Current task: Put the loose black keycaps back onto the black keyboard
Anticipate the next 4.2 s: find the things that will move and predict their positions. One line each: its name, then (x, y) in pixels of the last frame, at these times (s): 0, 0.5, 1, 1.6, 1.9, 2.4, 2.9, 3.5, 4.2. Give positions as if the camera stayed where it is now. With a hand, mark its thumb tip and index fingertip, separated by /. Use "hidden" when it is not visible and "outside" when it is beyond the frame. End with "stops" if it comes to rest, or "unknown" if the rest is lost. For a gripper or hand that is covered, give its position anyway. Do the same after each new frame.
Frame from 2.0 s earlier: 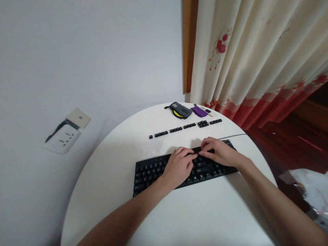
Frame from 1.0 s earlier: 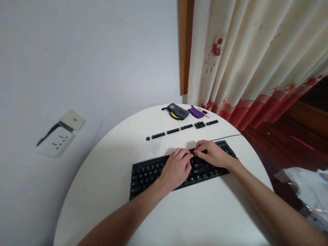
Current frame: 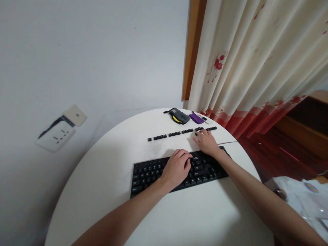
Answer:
black keycap: (196, 134) (184, 148) (183, 148) (181, 148) (183, 147) (183, 148) (198, 156) (208, 155) (206, 156)
black keycap: hidden hidden hidden (194, 146) (194, 146) (198, 143) (213, 131) (212, 133) (209, 154)
left hand: (189, 160)/(194, 158) (179, 151)/(182, 148) (180, 152)/(185, 152) (181, 151)/(184, 142) (182, 151)/(186, 147) (182, 152)/(185, 147) (195, 157)/(197, 155) (204, 157)/(207, 157) (203, 157)/(207, 158)
right hand: (194, 138)/(195, 134) (187, 150)/(184, 146) (190, 148)/(185, 149) (193, 147)/(191, 146) (192, 149)/(190, 146) (196, 144)/(194, 142) (210, 132)/(209, 131) (208, 134)/(207, 132) (209, 156)/(205, 155)

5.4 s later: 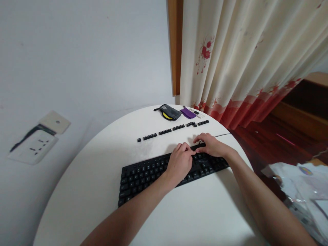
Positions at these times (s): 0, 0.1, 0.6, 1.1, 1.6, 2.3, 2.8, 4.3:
black keycap: (195, 125) (195, 125) (195, 125) (195, 125) (195, 125) (195, 125) (195, 126) (182, 145)
black keycap: (199, 124) (199, 124) (199, 124) (199, 124) (199, 124) (199, 124) (199, 124) (193, 138)
left hand: (189, 155)/(197, 154) (189, 155)/(196, 155) (189, 154)/(195, 152) (190, 154)/(196, 154) (190, 154)/(195, 154) (189, 154)/(194, 153) (190, 154)/(195, 153) (184, 146)/(185, 148)
right hand: (197, 150)/(194, 143) (197, 150)/(195, 143) (196, 136)/(196, 139) (195, 150)/(194, 144) (195, 149)/(193, 144) (196, 139)/(194, 141) (194, 131)/(194, 124) (194, 138)/(191, 138)

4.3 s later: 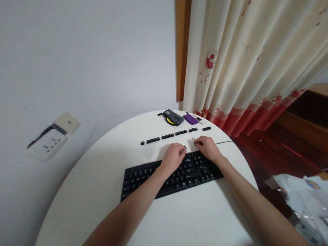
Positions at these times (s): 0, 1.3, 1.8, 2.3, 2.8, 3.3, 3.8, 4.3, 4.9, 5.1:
black keycap: (184, 150) (206, 156) (204, 157) hidden hidden hidden hidden hidden hidden hidden
black keycap: (196, 143) (205, 135) (204, 137) (208, 150) (209, 154) (208, 154) (209, 155) (208, 153) hidden hidden
left hand: (186, 151)/(187, 153) (205, 156)/(207, 156) (203, 157)/(206, 158) (204, 157)/(206, 159) (204, 157)/(206, 160) (204, 157)/(206, 160) (205, 158)/(206, 160) (204, 157)/(206, 159) (204, 157)/(204, 160) (202, 155)/(205, 157)
right hand: (196, 144)/(193, 144) (203, 136)/(202, 135) (202, 138)/(202, 138) (208, 151)/(207, 150) (210, 155)/(208, 155) (216, 158)/(208, 156) (211, 156)/(208, 156) stops

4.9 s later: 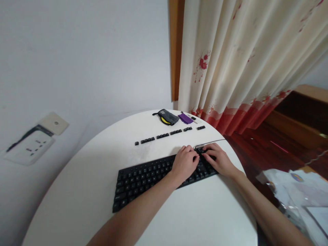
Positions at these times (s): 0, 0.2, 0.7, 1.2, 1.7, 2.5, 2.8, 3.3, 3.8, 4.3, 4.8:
black keycap: (198, 128) (198, 128) (198, 128) (198, 132) (194, 143) (194, 152) (193, 151) (193, 151) (194, 151) (207, 151) (207, 152)
black keycap: (201, 128) (201, 128) (201, 128) (201, 131) (202, 132) (203, 134) (202, 138) (206, 143) (211, 140) (214, 137) (212, 145)
left hand: (198, 156)/(199, 159) (196, 154)/(199, 155) (194, 154)/(199, 154) (194, 156)/(199, 155) (194, 152)/(194, 144) (196, 154)/(199, 151) (196, 153)/(198, 150) (195, 154)/(198, 150) (197, 154)/(200, 151) (207, 152)/(210, 151) (206, 152)/(210, 152)
right hand: (204, 155)/(203, 158) (205, 153)/(203, 156) (203, 128)/(200, 126) (198, 134)/(195, 133) (197, 143)/(193, 142) (203, 135)/(200, 134) (202, 140)/(200, 136) (204, 145)/(206, 143) (208, 141)/(211, 140) (211, 137)/(214, 137) (211, 147)/(209, 146)

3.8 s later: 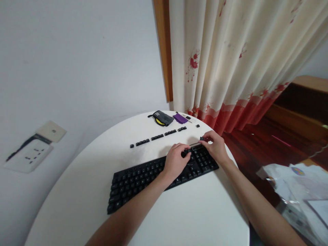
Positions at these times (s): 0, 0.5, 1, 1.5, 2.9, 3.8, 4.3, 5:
black keycap: (187, 151) (203, 150) (202, 150) (200, 150) hidden hidden hidden hidden
black keycap: (202, 139) (210, 135) (208, 142) (203, 148) hidden hidden hidden hidden
black keycap: (198, 126) (198, 126) (198, 126) (198, 126) (198, 126) (207, 147) (205, 148) hidden
left hand: (189, 153)/(192, 150) (200, 151)/(203, 150) (199, 151)/(202, 151) (200, 151)/(203, 151) (190, 152)/(197, 147) (193, 152)/(197, 149) (194, 153)/(198, 151) (196, 153)/(200, 152)
right hand: (200, 140)/(203, 139) (203, 136)/(206, 135) (204, 145)/(202, 145) (205, 150)/(202, 150) (204, 128)/(202, 123) (206, 147)/(206, 147) (206, 150)/(203, 150) (207, 154)/(204, 146)

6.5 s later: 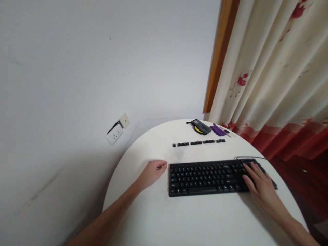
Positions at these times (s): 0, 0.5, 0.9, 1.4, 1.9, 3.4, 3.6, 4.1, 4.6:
black keycap: (174, 145) (174, 145) (175, 145) (176, 148) (172, 155) (174, 165) stops
black keycap: (179, 145) (179, 145) (180, 144) (182, 146) (180, 158) (181, 164) stops
left hand: (168, 165)/(171, 164) (174, 148)/(174, 140) (175, 148)/(176, 145) (177, 149)/(177, 146) (171, 156)/(175, 154) (173, 165)/(177, 165) (173, 165)/(177, 164) (173, 167)/(175, 165) (174, 165)/(175, 166)
right hand: (244, 176)/(242, 164) (187, 144)/(185, 141) (180, 145)/(178, 144) (183, 148)/(182, 149) (182, 158)/(181, 159) (182, 162)/(180, 164) stops

